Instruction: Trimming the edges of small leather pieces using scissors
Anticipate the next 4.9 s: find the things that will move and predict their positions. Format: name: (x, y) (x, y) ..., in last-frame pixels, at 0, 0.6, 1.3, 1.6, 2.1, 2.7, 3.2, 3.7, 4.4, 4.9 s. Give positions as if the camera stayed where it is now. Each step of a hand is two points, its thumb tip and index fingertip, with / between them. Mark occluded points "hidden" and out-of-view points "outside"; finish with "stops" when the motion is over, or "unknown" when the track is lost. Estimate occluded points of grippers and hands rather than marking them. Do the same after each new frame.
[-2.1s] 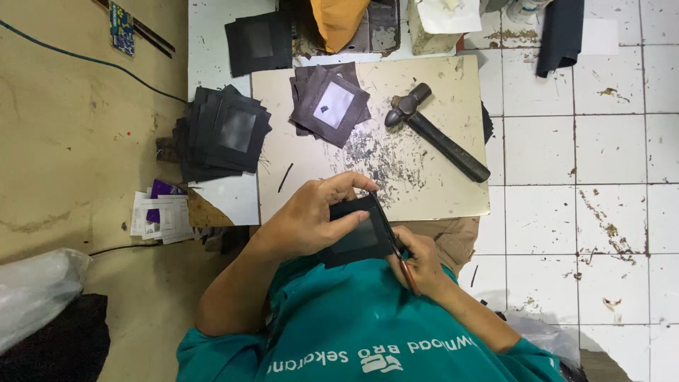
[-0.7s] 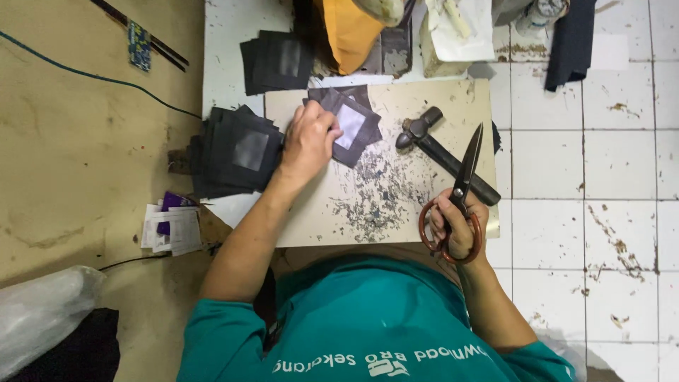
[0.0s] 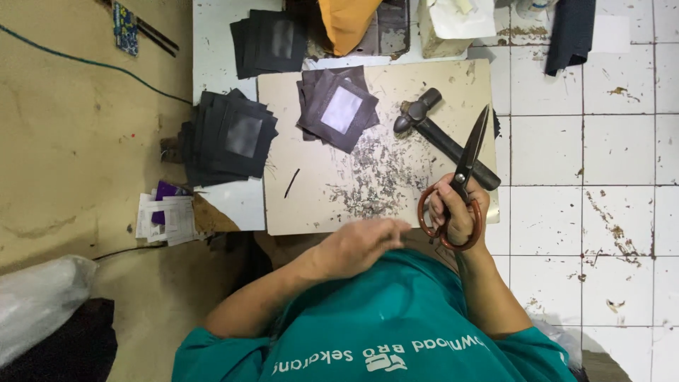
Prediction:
large scissors with red-brown handles: (459, 183) (463, 179) (425, 185) (440, 187) (430, 239) (386, 235) (384, 243) (382, 244) (394, 227) (419, 188)
black leather piece with window: (243, 135) (243, 135) (365, 193) (394, 213) (373, 218) (370, 210) (376, 199) (384, 199) (374, 198) (367, 234)
left hand: (400, 245)/(395, 245) (354, 244)/(363, 226) (328, 193)/(330, 184) (354, 198)/(357, 180) (351, 186)/(353, 176) (355, 181)/(360, 170) (340, 177)/(346, 167) (348, 186)/(353, 176) (342, 183)/(345, 168) (372, 229)/(376, 213)
right hand: (443, 182)/(438, 186) (446, 181)/(444, 182) (402, 203)/(409, 181) (403, 202)/(412, 187) (431, 246)/(399, 242) (398, 229)/(367, 245) (393, 239)/(366, 253) (393, 242)/(364, 256) (397, 233)/(381, 244) (383, 207)/(396, 188)

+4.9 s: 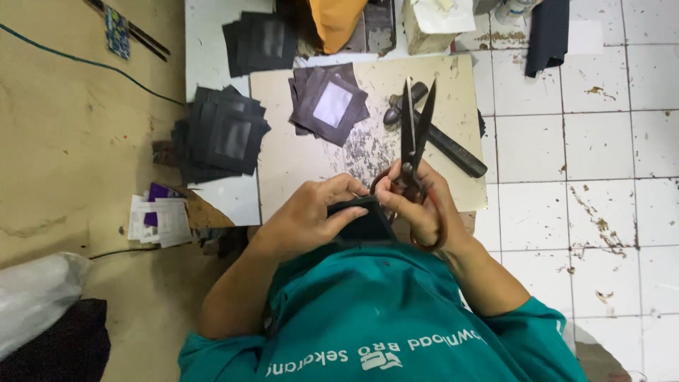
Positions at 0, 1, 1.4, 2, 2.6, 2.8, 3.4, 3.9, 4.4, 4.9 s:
large scissors with red-brown handles: (408, 173) (405, 249) (405, 240) (421, 200) (447, 211) (447, 211) (453, 209) (448, 208) (448, 206) (453, 206)
black leather piece with window: (361, 221) (363, 230) (361, 229) (383, 225) (401, 211) (401, 213) (402, 213) (402, 213) (404, 212) (398, 209)
left hand: (365, 212)/(369, 197) (364, 213)/(375, 196) (365, 209)/(375, 196) (377, 199)/(382, 183) (376, 197)/(376, 188) (374, 198)/(375, 190) (375, 197)/(376, 191) (378, 198)/(378, 193) (379, 200)/(381, 196) (373, 196)/(373, 193)
right hand: (375, 193)/(386, 175) (390, 240)/(384, 244) (394, 237)/(390, 241) (395, 218)/(398, 202) (445, 219)/(453, 201) (465, 206)/(454, 197) (465, 211)/(458, 195) (465, 206)/(452, 194) (456, 214)/(452, 193) (470, 221)/(460, 199)

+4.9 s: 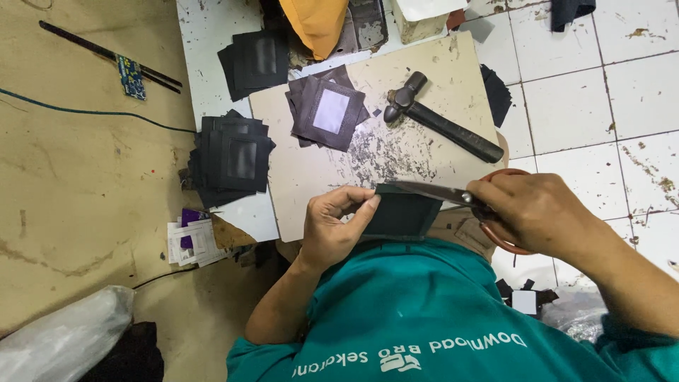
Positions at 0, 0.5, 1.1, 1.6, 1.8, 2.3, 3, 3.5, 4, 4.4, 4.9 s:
large scissors with red-brown handles: (467, 198) (396, 204) (417, 233) (415, 240) (416, 240) (422, 209) (426, 158) (426, 159) (423, 160) (436, 165) (402, 239)
black leather piece with window: (403, 212) (380, 211) (366, 228) (365, 231) (366, 230) (362, 215) (247, 59) stops
black leather piece with window: (242, 160) (242, 160) (242, 160) (242, 160) (242, 160) (242, 160) (242, 160) (240, 164) (371, 183) (393, 200) (384, 181)
left hand: (376, 202)/(376, 198) (373, 216)/(361, 178) (363, 214)/(373, 174) (364, 212)/(377, 184) (365, 211)/(377, 183) (355, 198)/(357, 169) (228, 91)/(185, 74) (230, 156)/(199, 140) (366, 201)/(363, 175) (348, 187)/(350, 173) (347, 179)/(347, 168)
right hand: (488, 212)/(472, 191) (389, 217)/(380, 191) (400, 238)/(397, 241) (402, 235)/(396, 235) (404, 234)/(395, 235) (405, 213)/(403, 218) (413, 164)/(408, 170) (414, 165)/(410, 167) (394, 173)/(400, 160) (415, 178)/(424, 179) (423, 252)/(381, 249)

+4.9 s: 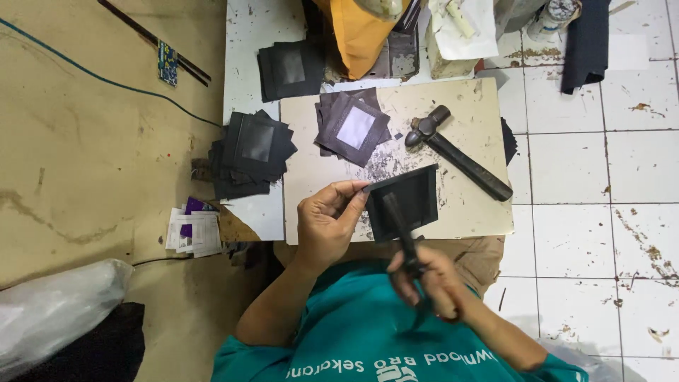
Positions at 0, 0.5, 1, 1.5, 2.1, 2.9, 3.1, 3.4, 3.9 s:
large scissors with red-brown handles: (412, 260) (399, 255) (400, 249) (407, 234) (413, 215) (425, 272) (423, 273) (423, 273) (448, 244)
black leather piece with window: (403, 203) (405, 207) (396, 204) (376, 178) (377, 238) (382, 255) (381, 256) (382, 256) (398, 233)
left hand: (367, 194)/(369, 185) (367, 199)/(371, 190) (365, 192)/(370, 188) (359, 191)/(362, 178) (375, 221)/(380, 217) (388, 235)/(397, 224) (388, 235)/(396, 225) (389, 235)/(397, 224) (383, 216)/(381, 195)
right hand: (432, 275)/(389, 267) (414, 261)/(380, 270) (406, 248)/(386, 277) (382, 237)/(392, 245) (383, 222)/(390, 205) (416, 268)/(407, 259) (415, 268)/(407, 265) (412, 265)/(403, 267) (439, 251)/(422, 249)

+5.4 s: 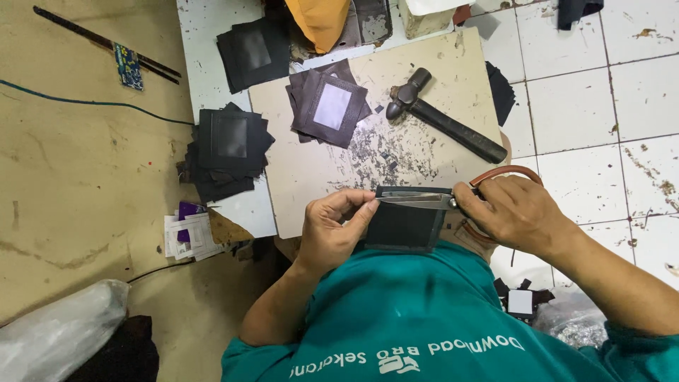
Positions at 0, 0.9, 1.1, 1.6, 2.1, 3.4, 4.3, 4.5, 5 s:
large scissors with red-brown handles: (453, 202) (470, 192) (414, 206) (429, 194) (417, 242) (447, 158) (445, 159) (434, 165) (435, 175)
black leather piece with window: (406, 221) (405, 213) (396, 203) (371, 224) (375, 231) (258, 51) stops
black leather piece with window: (230, 138) (230, 138) (230, 138) (230, 138) (230, 138) (230, 138) (223, 137) (220, 149) (382, 199)
left hand: (375, 205)/(377, 199) (374, 199)/(374, 199) (379, 203)/(385, 194) (367, 208)/(371, 186) (369, 214)/(384, 183) (232, 72)/(187, 44) (256, 142)/(250, 133) (233, 163)/(228, 141) (341, 196)/(338, 171)
right hand: (481, 186)/(457, 187) (477, 203)/(466, 180) (401, 215)/(400, 188) (396, 194)/(405, 186) (399, 235)/(398, 242) (430, 168)/(426, 177) (431, 164)/(425, 167) (415, 177)/(409, 171) (407, 189)/(412, 172)

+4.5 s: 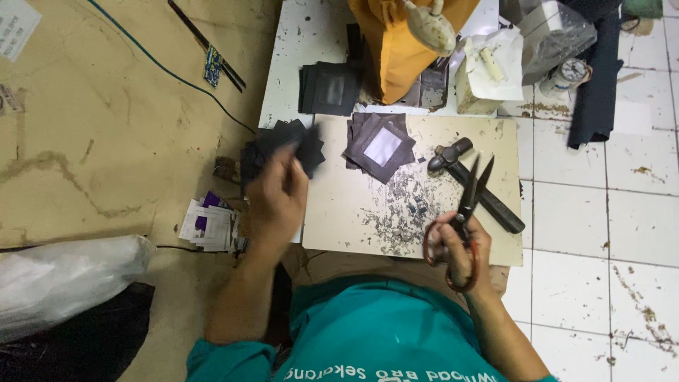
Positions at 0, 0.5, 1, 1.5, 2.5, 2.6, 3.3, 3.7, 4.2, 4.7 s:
large scissors with red-brown handles: (463, 220) (463, 228) (486, 221) (413, 271) (410, 263) (433, 258) (446, 223) (439, 273) (431, 283) (431, 287)
black leather piece with window: (300, 151) (419, 232) (417, 222) (421, 217) (415, 220) (409, 226) (405, 259) (389, 258) (397, 262) (398, 261)
left hand: (295, 167)/(297, 148) (380, 222)/(382, 200) (380, 210)/(383, 200) (383, 206)/(385, 199) (386, 203)/(390, 201) (385, 205)/(392, 201) (401, 248)/(404, 235) (396, 239)/(408, 227) (401, 240)/(412, 229) (403, 240)/(414, 229)
right hand: (444, 225)/(438, 220) (436, 233)/(442, 220) (456, 222)/(463, 214) (432, 272)/(392, 281) (417, 265)/(394, 279) (424, 263)/(413, 261) (420, 230)/(427, 215) (420, 271)/(422, 264) (423, 282)/(416, 281) (418, 279)/(412, 286)

